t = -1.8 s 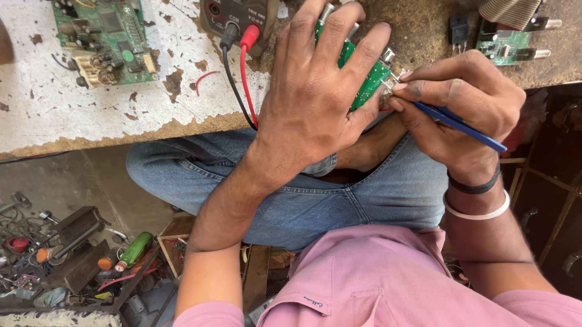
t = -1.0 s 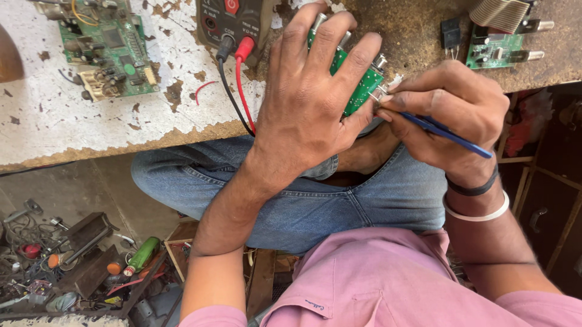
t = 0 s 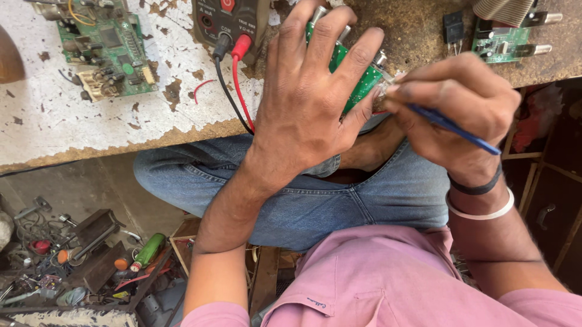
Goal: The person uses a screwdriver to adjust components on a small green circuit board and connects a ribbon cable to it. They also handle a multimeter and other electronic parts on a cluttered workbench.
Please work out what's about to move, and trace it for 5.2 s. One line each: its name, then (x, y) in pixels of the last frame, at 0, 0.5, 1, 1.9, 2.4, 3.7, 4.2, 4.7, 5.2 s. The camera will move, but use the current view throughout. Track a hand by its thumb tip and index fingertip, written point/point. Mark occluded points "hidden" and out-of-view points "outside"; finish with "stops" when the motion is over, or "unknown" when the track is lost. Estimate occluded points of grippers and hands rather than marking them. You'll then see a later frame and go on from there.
small green circuit board with two knobs and RCA jacks: (344, 62) (341, 63) (342, 62) (342, 63) (346, 60) (345, 63) (346, 70) (349, 66) (346, 85)
blue tweezers: (438, 119) (435, 119) (440, 118) (443, 117) (450, 118) (447, 120) (456, 116) (464, 116) (478, 116)
left hand: (371, 91)/(376, 30) (368, 91)/(372, 33) (371, 89)/(373, 31) (370, 91)/(377, 27) (370, 95)/(376, 23) (360, 104)/(371, 29) (369, 99)/outside (402, 83)/outside (388, 98)/(357, 87)
right hand: (377, 97)/(397, 88) (375, 100)/(394, 92) (379, 97)/(397, 91) (381, 95)/(402, 90) (389, 101)/(411, 93) (387, 95)/(410, 91) (396, 90)/(420, 85) (407, 91)/(431, 82) (414, 94)/(439, 82)

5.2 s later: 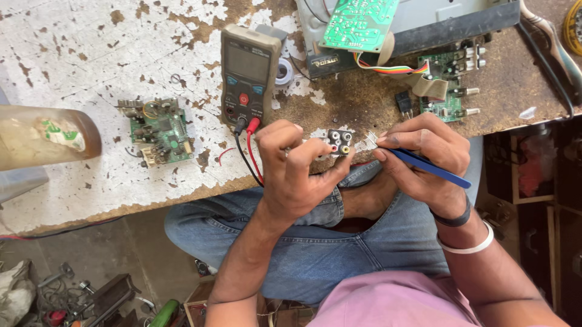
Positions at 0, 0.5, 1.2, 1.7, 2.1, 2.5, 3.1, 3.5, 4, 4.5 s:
small green circuit board with two knobs and RCA jacks: (326, 144) (329, 145) (319, 162) (296, 156) (281, 152) (281, 152) (281, 152) (281, 152) (281, 152) (317, 157)
blue tweezers: (419, 162) (417, 159) (415, 164) (414, 159) (391, 165) (407, 206) (378, 188) (371, 188) (394, 172) (395, 166)
left hand: (353, 152)/(324, 146) (356, 150)/(324, 148) (343, 168)/(310, 128) (335, 160)/(317, 118) (337, 178)/(316, 131) (319, 216)/(286, 180) (317, 216)/(275, 191) (348, 212)/(326, 155) (349, 188)/(309, 138) (298, 172)/(294, 141)
right hand: (373, 148)/(387, 140) (372, 144)/(384, 136) (373, 149)/(385, 142) (378, 153)/(388, 146) (351, 155)/(363, 149) (366, 194)/(374, 189) (355, 195)/(351, 187) (354, 190)/(348, 181) (374, 169)/(373, 153) (371, 168)/(371, 149)

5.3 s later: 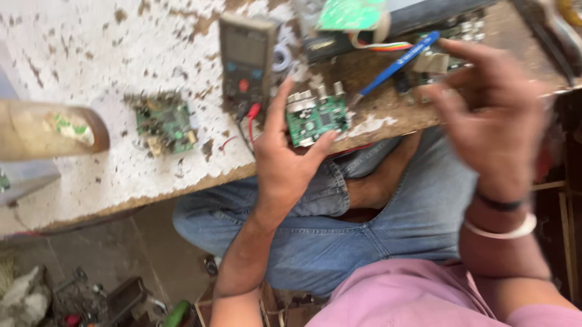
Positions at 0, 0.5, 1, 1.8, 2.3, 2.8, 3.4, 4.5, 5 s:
small green circuit board with two knobs and RCA jacks: (317, 120) (318, 118) (319, 118) (331, 128) (332, 124) (337, 124) (335, 125) (329, 127) (329, 130)
blue tweezers: (393, 69) (384, 80) (384, 80) (384, 80) (384, 80) (384, 80) (384, 80) (408, 92) (407, 129)
small white cleaning brush: hidden hidden hidden (428, 125) (349, 141) (374, 136) (422, 129) hidden hidden
tiny round pale green sticker: hidden (303, 128) (306, 127) (314, 132) hidden hidden hidden (310, 132) (312, 136)
left hand: (335, 134)/(292, 79) (329, 135)/(293, 91) (331, 136)/(298, 90) (334, 148)/(311, 90) (332, 147)/(303, 95) (331, 145)/(305, 109) (333, 142)/(304, 106) (336, 147)/(298, 105) (335, 151)/(292, 105)
right hand: (421, 96)/(454, 43) (480, 85)/(512, 43) (467, 78)/(486, 43) (425, 137)/(428, 123) (386, 151)/(347, 132) (382, 135)/(401, 135) (428, 131)/(438, 136) (424, 95)/(420, 75) (419, 132)/(401, 106)

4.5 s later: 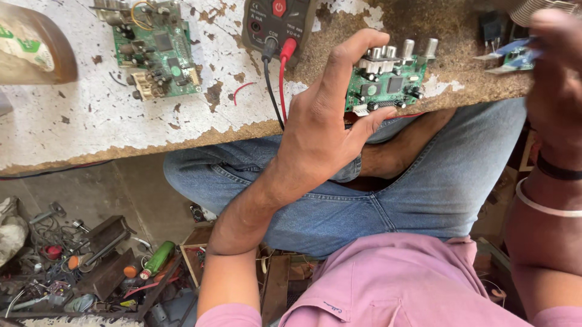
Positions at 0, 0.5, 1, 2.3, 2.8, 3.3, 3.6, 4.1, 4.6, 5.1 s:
blue tweezers: (515, 51) (521, 108) (478, 109) (451, 116) (453, 114) (451, 114) (450, 114) (452, 111) (468, 109) (520, 94)
tiny round pale green sticker: (372, 90) (370, 95) (372, 97) (375, 92) (376, 91) (375, 93) (376, 93) (378, 90) (388, 86) (420, 79)
left hand: (395, 115)/(370, 47) (390, 120)/(359, 46) (391, 124)/(361, 49) (384, 123)/(357, 55) (390, 119)/(360, 49) (392, 118)/(365, 45) (392, 118)/(362, 44) (390, 118)/(361, 46) (392, 124)/(365, 52) (399, 114)/(381, 41)
right hand: (525, 59)/(534, 28) (528, 113)/(502, 70) (458, 117)/(473, 91) (420, 113)/(430, 110) (423, 114)/(430, 110) (420, 107)/(430, 110) (421, 106)/(430, 108) (425, 106)/(435, 106) (440, 102)/(452, 102) (489, 101)/(489, 94)

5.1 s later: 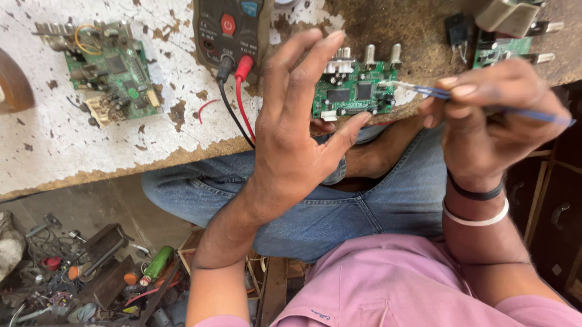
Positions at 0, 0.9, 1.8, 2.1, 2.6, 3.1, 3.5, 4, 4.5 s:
blue tweezers: (479, 102) (428, 128) (434, 120) (437, 113) (441, 113) (443, 113) (449, 112) (449, 112) (443, 113)
tiny round pale green sticker: (383, 84) (365, 88) (363, 89) (363, 90) (364, 92) (365, 91) (364, 96) (367, 93) (367, 91)
right hand: (453, 106)/(454, 96) (403, 111)/(408, 119) (398, 110)/(412, 104) (400, 104)/(416, 98) (402, 105)/(420, 99) (403, 106)/(419, 98) (411, 107)/(422, 99) (403, 108)/(424, 98) (405, 108)/(420, 96)

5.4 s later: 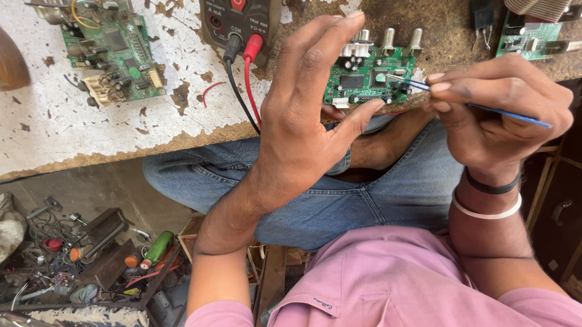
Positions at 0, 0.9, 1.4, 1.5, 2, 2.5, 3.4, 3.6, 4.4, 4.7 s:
right hand: (432, 96)/(443, 88) (419, 96)/(440, 90) (417, 98)/(438, 90) (415, 98)/(437, 89) (427, 99)/(439, 86) (420, 98)/(439, 88) (425, 98)/(438, 87) (424, 98)/(439, 86) (435, 87)/(444, 81) (431, 93)/(441, 87)

